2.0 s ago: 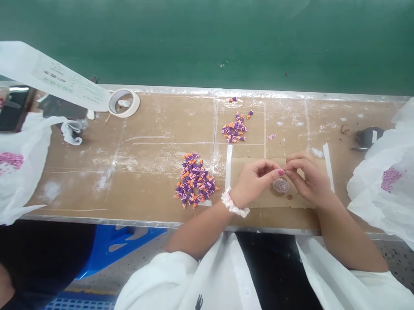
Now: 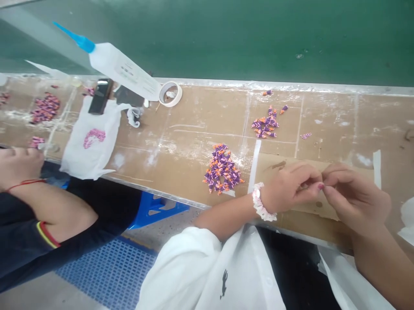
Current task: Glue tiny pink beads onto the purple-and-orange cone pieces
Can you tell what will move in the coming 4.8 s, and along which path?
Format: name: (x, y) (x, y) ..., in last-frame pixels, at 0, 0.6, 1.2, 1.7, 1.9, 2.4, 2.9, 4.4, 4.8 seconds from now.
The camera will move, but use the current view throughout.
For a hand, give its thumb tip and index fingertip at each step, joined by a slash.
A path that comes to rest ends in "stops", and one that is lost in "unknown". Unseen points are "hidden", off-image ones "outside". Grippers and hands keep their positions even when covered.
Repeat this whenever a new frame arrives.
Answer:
purple-and-orange cone piece: hidden hidden hidden (290, 143) (300, 158) (307, 167) (322, 184) (316, 176) (276, 138)
left hand: (324, 185)/(314, 190) (280, 149)/(277, 156) (228, 147)/(219, 153) (299, 145)/(285, 151) (312, 156)/(296, 162) (314, 164)/(305, 167) (325, 179)/(317, 182) (315, 168)/(307, 171) (278, 135)/(271, 120)
right hand: (321, 186)/(327, 192) (336, 186)/(345, 195) (336, 189)/(345, 200) (314, 187)/(320, 197) (313, 189)/(318, 199) (324, 183)/(330, 191) (327, 189)/(333, 195) (320, 181)/(323, 182) (321, 155)/(316, 149)

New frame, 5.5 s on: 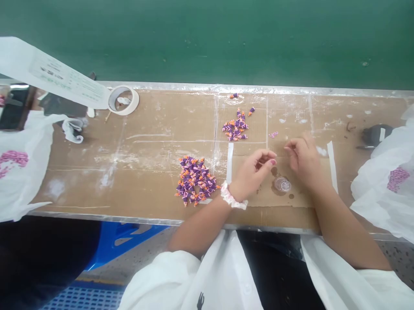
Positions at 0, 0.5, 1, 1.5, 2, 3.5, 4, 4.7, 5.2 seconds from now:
purple-and-orange cone piece: (274, 160) (283, 168) (284, 168) hidden hidden hidden hidden hidden hidden
left hand: (276, 162)/(276, 158) (289, 167)/(282, 174) (284, 168)/(283, 172) (285, 172)/(285, 173) (202, 160)/(195, 158) (287, 168)/(285, 173) (288, 174)/(280, 174) (288, 176)/(280, 177) (285, 175)/(278, 182)
right hand: (287, 148)/(287, 153) (286, 168)/(285, 170) (286, 170)/(288, 172) (292, 173)/(296, 176) (294, 174)/(298, 180) (295, 180)/(301, 185) (293, 182)/(298, 188) (289, 184)/(293, 190) (285, 183)/(286, 191)

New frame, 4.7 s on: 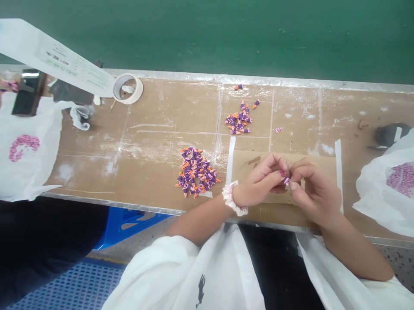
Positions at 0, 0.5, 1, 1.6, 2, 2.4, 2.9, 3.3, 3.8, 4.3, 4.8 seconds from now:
purple-and-orange cone piece: (286, 180) (283, 180) (260, 140) (255, 144) (254, 145) (267, 150) (274, 155) (276, 156) (281, 164) (279, 164) (276, 159)
left hand: (290, 173)/(281, 174) (286, 172)/(279, 178) (262, 142)/(257, 141) (255, 142)/(253, 135) (255, 145)/(253, 140) (266, 150)/(265, 148) (276, 156)/(275, 153) (280, 157)/(278, 154) (286, 163)/(281, 168) (286, 164)/(277, 168) (282, 159)/(273, 165)
right hand: (290, 182)/(294, 188) (287, 180)/(287, 189) (297, 170)/(297, 169) (280, 146)/(277, 132) (285, 144)/(280, 141) (285, 140)/(281, 144) (284, 142)/(280, 143) (289, 144)/(288, 149) (285, 165)/(282, 166) (313, 176)/(318, 135) (309, 167)/(340, 174)

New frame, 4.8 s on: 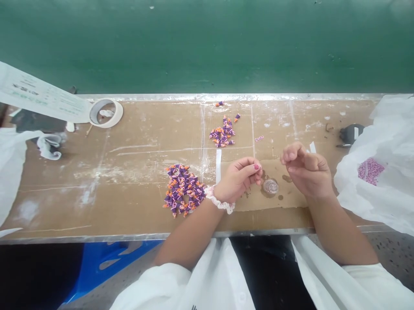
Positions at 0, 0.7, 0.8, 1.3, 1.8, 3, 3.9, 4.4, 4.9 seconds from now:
purple-and-orange cone piece: (259, 167) (257, 164) (258, 164) (257, 164) (257, 164) (256, 163) (257, 164) (260, 167) (271, 177)
left hand: (264, 167)/(258, 172) (261, 164)/(256, 171) (261, 164)/(256, 171) (261, 163)/(256, 170) (262, 163)/(255, 169) (261, 162)/(255, 168) (261, 163)/(255, 169) (261, 165)/(258, 171) (270, 177)/(271, 183)
right hand: (288, 170)/(316, 173) (305, 178)/(324, 171) (305, 177)/(322, 172) (302, 168)/(322, 167) (305, 167)/(320, 164) (390, 156)/(334, 112) (284, 154)/(294, 128) (305, 159)/(284, 145) (273, 178)/(273, 182)

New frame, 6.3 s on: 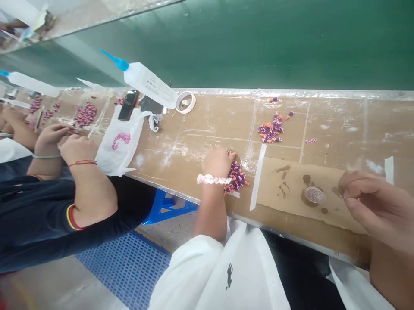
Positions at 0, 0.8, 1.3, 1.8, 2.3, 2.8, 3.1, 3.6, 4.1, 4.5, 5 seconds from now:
purple-and-orange cone piece: hidden (309, 168) (317, 175) (323, 182) (326, 186) (325, 186) (323, 185) (286, 143) (283, 143) (288, 148) (292, 152)
left hand: (236, 155)/(226, 161) (323, 170)/(307, 173) (326, 173)/(314, 180) (330, 179)/(319, 185) (337, 183)/(320, 190) (333, 182)/(319, 187) (332, 183)/(317, 187) (290, 141)/(286, 143) (285, 143)/(281, 131) (287, 147)/(287, 139) (293, 152)/(292, 147)
right hand: (342, 196)/(352, 206) (321, 194)/(334, 204) (333, 192)/(339, 200) (336, 191)/(340, 201) (331, 190)/(335, 198) (329, 191)/(334, 199) (326, 190)/(329, 198) (324, 165)/(324, 152) (309, 158)/(312, 144) (309, 157)/(313, 143) (325, 153)/(318, 152)

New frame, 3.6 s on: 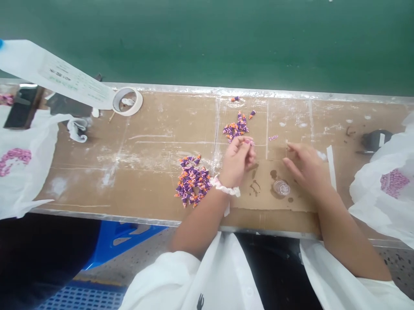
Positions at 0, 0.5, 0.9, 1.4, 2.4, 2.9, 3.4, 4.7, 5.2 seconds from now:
purple-and-orange cone piece: (251, 143) (249, 143) (253, 148) (258, 152) hidden hidden hidden (266, 156) (281, 171)
left hand: (254, 141)/(251, 143) (251, 143)/(246, 131) (253, 147)/(252, 139) (258, 151)/(257, 146) unknown
right hand: (286, 160)/(284, 148) (274, 155)/(275, 142) (273, 154)/(276, 140) (286, 149)/(281, 148) unknown

